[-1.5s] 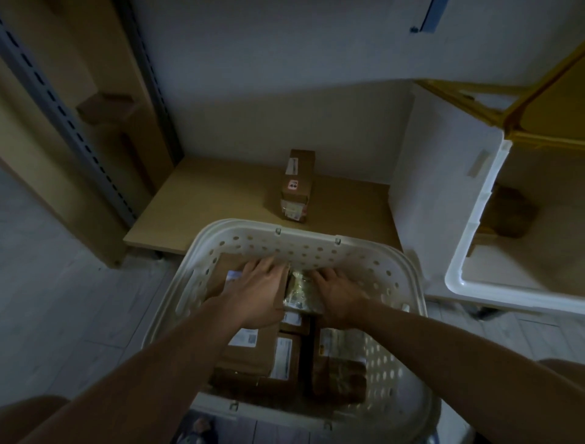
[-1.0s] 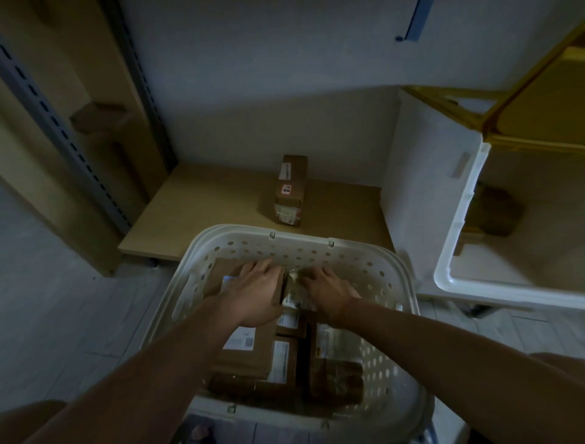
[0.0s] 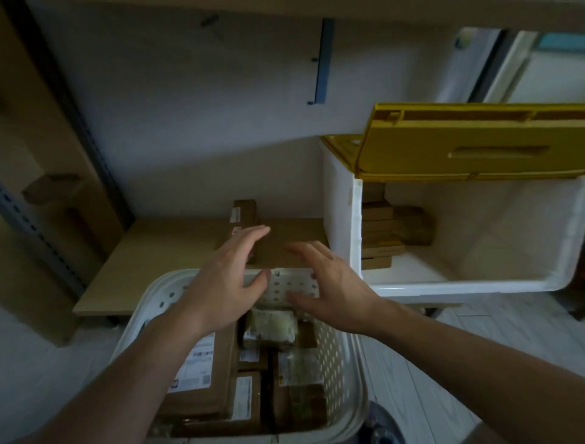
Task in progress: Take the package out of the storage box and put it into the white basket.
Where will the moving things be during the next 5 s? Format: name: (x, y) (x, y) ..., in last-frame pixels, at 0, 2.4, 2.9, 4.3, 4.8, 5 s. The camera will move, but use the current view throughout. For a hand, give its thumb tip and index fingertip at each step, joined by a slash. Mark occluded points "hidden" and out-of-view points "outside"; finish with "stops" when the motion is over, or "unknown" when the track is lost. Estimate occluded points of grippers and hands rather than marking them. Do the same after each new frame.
taped cardboard box with torn white label: (412, 225) (417, 216) (432, 227) (262, 196) (243, 197) (246, 194)
left hand: (272, 265)/(271, 220) (355, 213)/(353, 208) (379, 220)/(353, 190) (218, 201)/(201, 175) (228, 202)/(206, 199) (232, 198)/(203, 193)
right hand: (283, 293)/(283, 242) (438, 192)/(464, 218) (469, 205)/(489, 233) (316, 192)/(294, 200) (286, 186)/(274, 182) (282, 190)/(265, 182)

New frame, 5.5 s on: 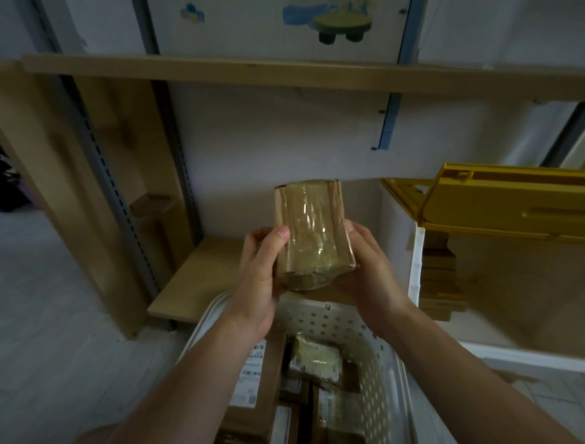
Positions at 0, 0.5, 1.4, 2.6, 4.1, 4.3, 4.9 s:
taped cardboard box with torn white label: (313, 233) (320, 248) (329, 237) (332, 240) (327, 245) (321, 274) (318, 343)
left hand: (291, 229)/(286, 229) (284, 227)/(276, 210) (302, 248)/(284, 239) (318, 257)/(296, 247) (299, 241)/(290, 237) (303, 257)/(281, 236) (317, 324)/(298, 325)
right hand: (341, 223)/(328, 221) (348, 228)/(358, 227) (342, 233)/(346, 223) (348, 233)/(360, 214) (356, 236)/(356, 218) (344, 259)/(343, 248) (308, 368)/(327, 294)

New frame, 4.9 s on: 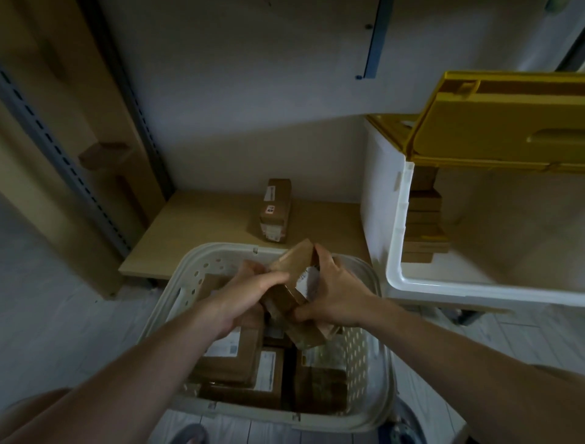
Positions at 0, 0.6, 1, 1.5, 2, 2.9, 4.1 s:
taped cardboard box with torn white label: (298, 293) (299, 356) (286, 375) (296, 374) stops
cardboard box with shipping label and red-edged sticker: (424, 179) (424, 179) (424, 179) (424, 179) (424, 179) (411, 184) (451, 189)
left hand: (295, 274)/(276, 276) (270, 341)/(271, 286) (243, 334)/(271, 288) (267, 290)/(272, 257) (308, 233)/(321, 202) (411, 213)/(408, 177) (408, 223)/(392, 192)
right hand: (286, 318)/(307, 243) (311, 389)/(288, 315) (292, 408)/(274, 340) (289, 338)/(283, 281) (344, 257)/(353, 200) (394, 188)/(433, 172) (412, 196)/(498, 174)

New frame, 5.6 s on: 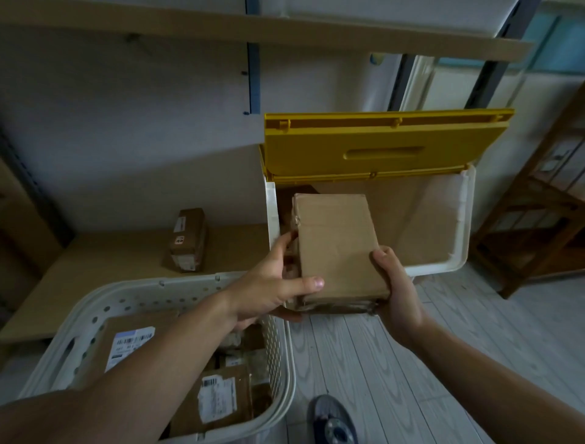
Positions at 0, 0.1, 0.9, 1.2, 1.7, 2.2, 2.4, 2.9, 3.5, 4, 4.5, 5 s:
cardboard box with shipping label and red-edged sticker: (336, 250) (339, 251) (196, 232) (138, 223) (150, 203) (162, 204) (167, 203) (155, 201) (125, 192) (121, 186) (149, 213) (138, 200)
left hand: (322, 281)/(304, 229) (320, 284)/(304, 229) (159, 236)/(158, 210) (97, 230)/(100, 205) (150, 215)/(119, 192) (118, 216)/(122, 196) (124, 212)/(126, 195) (122, 210)/(112, 201) (108, 212)/(46, 179) (67, 192)/(90, 201) (92, 208)/(104, 211) (88, 206)/(86, 189)
right hand: (373, 253)/(358, 258) (370, 254)/(355, 257) (228, 229)/(235, 224) (164, 225)/(185, 223) (212, 184)/(202, 181) (201, 195)/(192, 189) (200, 194)/(199, 183) (205, 183)/(206, 185) (169, 203)/(182, 185) (179, 222)/(194, 182) (211, 194)/(214, 174) (205, 187)/(206, 183)

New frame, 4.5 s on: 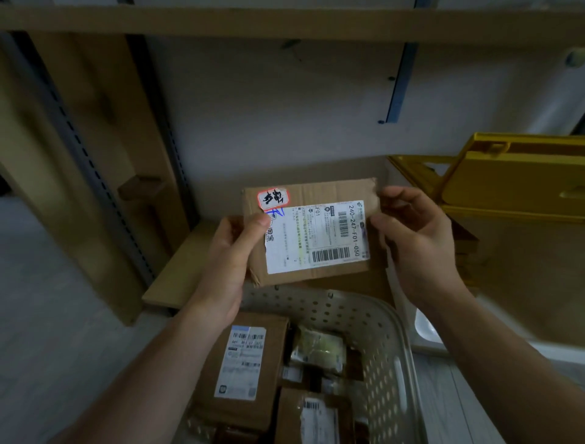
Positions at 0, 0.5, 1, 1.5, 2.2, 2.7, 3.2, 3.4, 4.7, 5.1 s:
cardboard box with shipping label and red-edged sticker: (313, 231) (309, 216) (323, 238) (319, 244) (305, 257) (326, 308) (341, 329) (354, 359) (353, 337) (377, 315)
left hand: (264, 218)/(263, 219) (257, 214)/(256, 196) (298, 257)/(283, 239) (287, 235)/(275, 227) (278, 235)/(275, 221) (295, 267)/(283, 248) (304, 309)/(293, 304) (311, 335)/(303, 332) (288, 341)/(294, 325) unknown
right hand: (373, 218)/(383, 197) (369, 209)/(368, 204) (368, 218)/(368, 203) (354, 229)/(360, 209) (353, 231)/(357, 212) (357, 254)/(345, 243) (318, 353)/(328, 265) (321, 359)/(316, 285) (332, 383)/(299, 297) (345, 384)/(319, 284)

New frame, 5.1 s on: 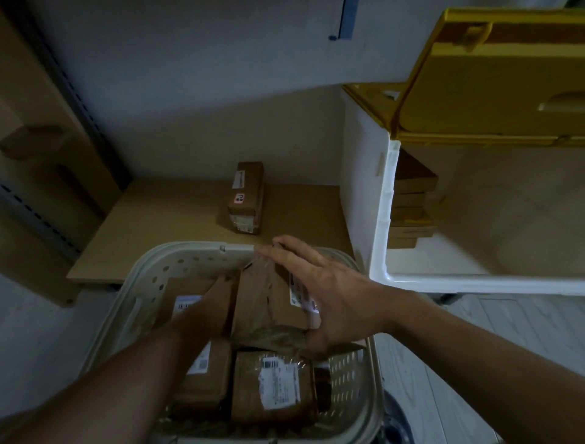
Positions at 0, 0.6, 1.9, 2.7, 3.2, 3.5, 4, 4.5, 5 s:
small yellowish tape-wrapped package: hidden hidden (184, 286) (207, 295) (274, 354) (329, 398) (331, 389) (328, 396) (328, 403)
cardboard box with shipping label and red-edged sticker: (288, 308) (322, 336) (257, 343) (267, 369) stops
right hand: (294, 350)/(259, 244) (307, 344)/(279, 234) (272, 332)/(228, 263) (246, 332)/(241, 243) (293, 353)/(277, 300) (340, 396)/(305, 341) (338, 384)/(319, 340) (324, 377)/(314, 350) (316, 372)/(288, 334)

